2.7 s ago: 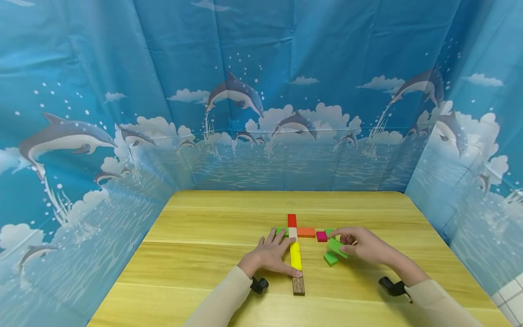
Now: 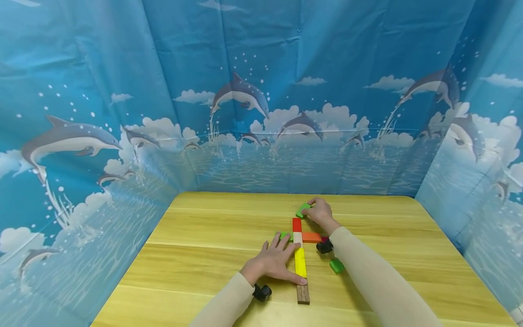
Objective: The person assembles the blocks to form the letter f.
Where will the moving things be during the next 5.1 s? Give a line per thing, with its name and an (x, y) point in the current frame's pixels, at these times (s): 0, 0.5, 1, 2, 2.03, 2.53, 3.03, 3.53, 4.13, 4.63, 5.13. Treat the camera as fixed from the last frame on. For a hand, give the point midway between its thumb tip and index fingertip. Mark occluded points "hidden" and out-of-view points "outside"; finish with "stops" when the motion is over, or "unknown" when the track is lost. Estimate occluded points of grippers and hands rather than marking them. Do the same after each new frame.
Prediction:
magenta square block: (325, 239) (325, 239) (325, 239) (325, 239) (325, 239) (327, 242) (327, 243) (329, 241) (328, 229) (324, 219) (320, 213)
right hand: (313, 209) (312, 211) (317, 210) (334, 232) (333, 233) (332, 241) (332, 244) (333, 237) (334, 226) (332, 215) (327, 209)

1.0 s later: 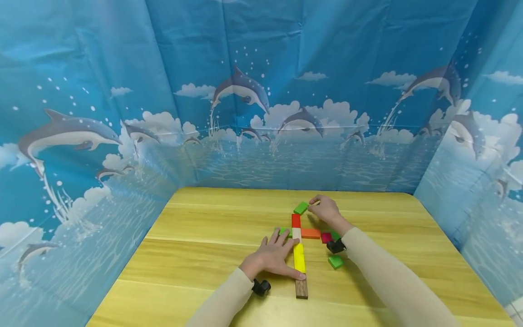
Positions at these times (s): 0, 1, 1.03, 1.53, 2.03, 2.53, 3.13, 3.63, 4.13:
magenta square block: (326, 237) (326, 237) (326, 237) (326, 238) (326, 239) (328, 237) (327, 226) (324, 215) (319, 209)
right hand: (317, 206) (333, 229) (333, 230) (331, 237) (332, 240) (333, 233) (333, 223) (331, 211) (327, 206)

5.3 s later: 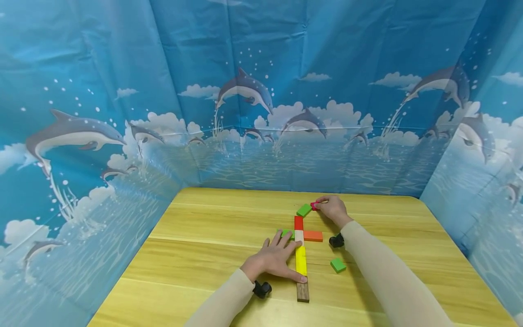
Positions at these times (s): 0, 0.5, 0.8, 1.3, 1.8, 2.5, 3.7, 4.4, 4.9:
small green square block: (340, 240) (340, 240) (340, 240) (340, 240) (340, 240) (340, 240) (339, 238) (338, 231) (335, 222)
right hand: (324, 204) (324, 203) (325, 201) (334, 202) (340, 210) (342, 230) (345, 238) (346, 229) (343, 220)

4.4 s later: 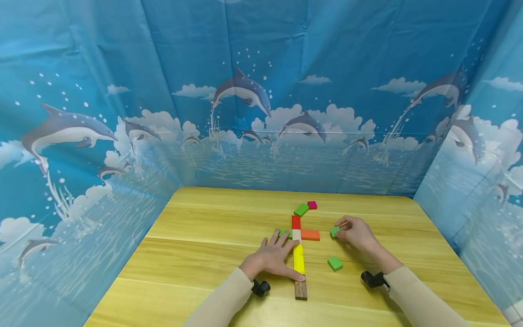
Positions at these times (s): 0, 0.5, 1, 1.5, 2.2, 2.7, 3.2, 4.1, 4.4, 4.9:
small green square block: (335, 232) (332, 222) (327, 214) (325, 210) stops
right hand: (342, 230) (340, 221) (335, 211) (333, 208) (331, 206) (331, 207) (336, 206) (337, 228) (336, 243) (339, 262)

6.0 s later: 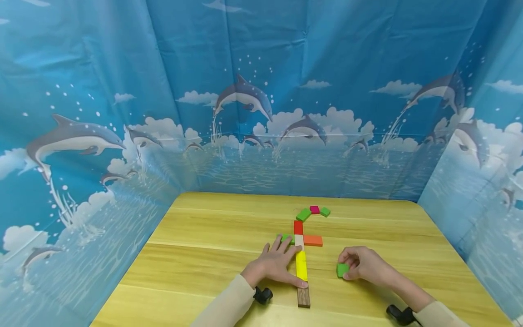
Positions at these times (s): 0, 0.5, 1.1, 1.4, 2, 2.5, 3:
small green square block: (342, 270) (344, 260) (346, 243) (344, 235) (337, 223) (334, 218) (332, 217)
right hand: (349, 270) (350, 261) (352, 242) (349, 232) (344, 220) (341, 215) (340, 214)

